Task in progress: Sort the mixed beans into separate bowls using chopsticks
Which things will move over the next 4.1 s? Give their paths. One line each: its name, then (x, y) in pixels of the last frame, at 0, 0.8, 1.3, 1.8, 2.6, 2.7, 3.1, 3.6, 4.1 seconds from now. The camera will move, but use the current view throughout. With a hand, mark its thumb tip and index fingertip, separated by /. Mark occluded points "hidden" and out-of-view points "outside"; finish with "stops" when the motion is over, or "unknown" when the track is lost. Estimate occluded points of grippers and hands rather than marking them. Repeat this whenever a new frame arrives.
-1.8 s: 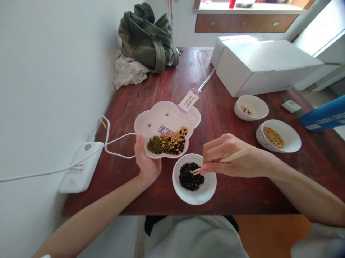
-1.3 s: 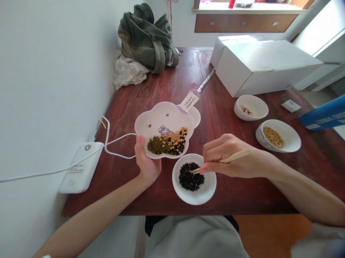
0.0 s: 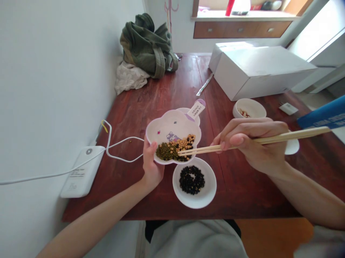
purple and white flower-shaped dish: (173, 137) (153, 125) (159, 131) (160, 132) (168, 122) (172, 124) (186, 137) (182, 143) (188, 149)
pair of wooden chopsticks: (254, 142) (234, 152) (246, 136) (234, 113) (219, 159) (225, 166) (234, 188) (262, 165) (232, 166)
white bowl of black beans: (195, 183) (195, 183) (214, 160) (235, 130) stops
white bowl of green mung beans: (193, 118) (193, 118) (193, 118) (193, 118) (188, 155) (189, 163) (186, 185) stops
left hand: (155, 139)/(157, 128) (132, 127)/(138, 119) (137, 129)/(147, 125) (136, 131)/(146, 125) (161, 136)/(153, 123) (164, 136)/(158, 126) (173, 146)/(175, 130) (166, 144)/(169, 143) (174, 150)/(175, 146)
right hand: (223, 138)/(224, 154) (210, 150)/(217, 156) (215, 141)/(220, 145) (211, 119)/(207, 118) (205, 158)/(204, 161) (208, 166)/(208, 169) (213, 213)/(203, 186) (219, 182)/(208, 164) (251, 164)/(220, 171)

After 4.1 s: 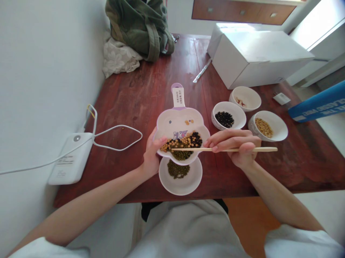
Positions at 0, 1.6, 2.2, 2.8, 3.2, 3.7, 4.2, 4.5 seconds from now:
purple and white flower-shaped dish: (182, 135) (158, 117) (158, 119) (170, 130) (174, 134) (179, 138) (181, 140) (182, 140)
pair of wooden chopsticks: (224, 149) hidden (220, 145) (246, 164) (222, 165) (227, 154) (288, 146) (232, 148)
left hand: (167, 136)/(169, 133) (136, 118)/(145, 114) (136, 118)/(145, 113) (145, 125)/(157, 125) unknown

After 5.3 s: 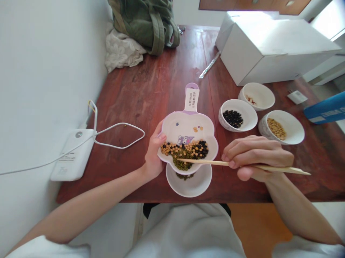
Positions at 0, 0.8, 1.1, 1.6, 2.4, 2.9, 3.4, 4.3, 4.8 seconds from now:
pair of wooden chopsticks: (244, 166) (244, 166) (246, 163) (248, 161) (245, 161) (243, 161) (246, 157) (246, 163) (256, 158)
right hand: (237, 178)/(230, 172) (246, 177)/(234, 172) (258, 171)/(239, 170) (249, 172)/(234, 167) (246, 171)/(233, 168) (247, 169)/(233, 168) (260, 159)/(240, 160) (241, 168)/(231, 167) (232, 151)/(232, 164)

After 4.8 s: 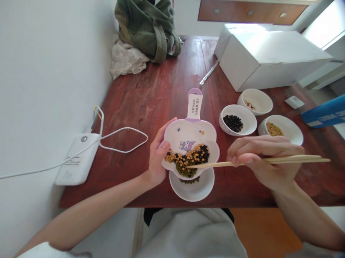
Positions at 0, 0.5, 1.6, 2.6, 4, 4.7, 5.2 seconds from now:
pair of wooden chopsticks: (258, 162) (242, 162) (246, 162) (247, 155) (244, 161) (256, 158) (263, 164)
right hand: (235, 155)/(235, 168) (241, 152)/(233, 165) (244, 155)/(236, 165) (252, 153)/(239, 160) (204, 151)/(219, 170) (205, 155)/(230, 170) (208, 161)/(234, 177)

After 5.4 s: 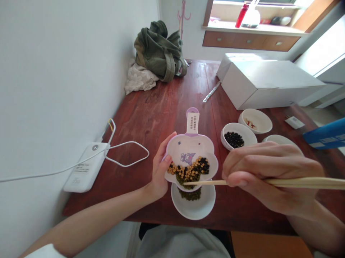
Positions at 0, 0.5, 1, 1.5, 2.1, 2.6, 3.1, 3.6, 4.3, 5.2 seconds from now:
pair of wooden chopsticks: (264, 183) (253, 186) (253, 192) (265, 193) (266, 195) (252, 187) (255, 191) (265, 187) (253, 179) (262, 176)
right hand: (217, 175)/(239, 193) (210, 186)/(225, 193) (211, 202)/(223, 201) (222, 203)/(237, 207) (221, 204)/(237, 208) (206, 190)/(223, 192) (208, 192)/(222, 198) (220, 179)/(244, 192) (209, 180)/(225, 189) (213, 175)/(232, 186)

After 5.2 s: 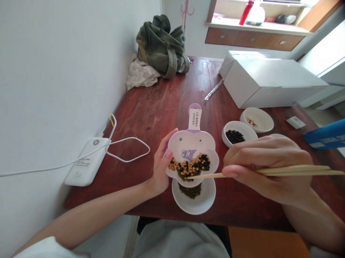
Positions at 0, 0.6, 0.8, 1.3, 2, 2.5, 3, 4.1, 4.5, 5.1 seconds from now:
pair of wooden chopsticks: (265, 172) (257, 174) (263, 177) (256, 173) (250, 171) (267, 179) (251, 172) (253, 177) (263, 178) (251, 179)
right hand: (216, 170)/(234, 182) (210, 174)/(227, 183) (213, 175)/(232, 186) (210, 171)/(227, 182) (208, 168)/(227, 181) (217, 181)/(240, 189) (209, 172)/(227, 181) (208, 178)/(228, 186) (213, 173)/(235, 186) (208, 172)/(227, 186)

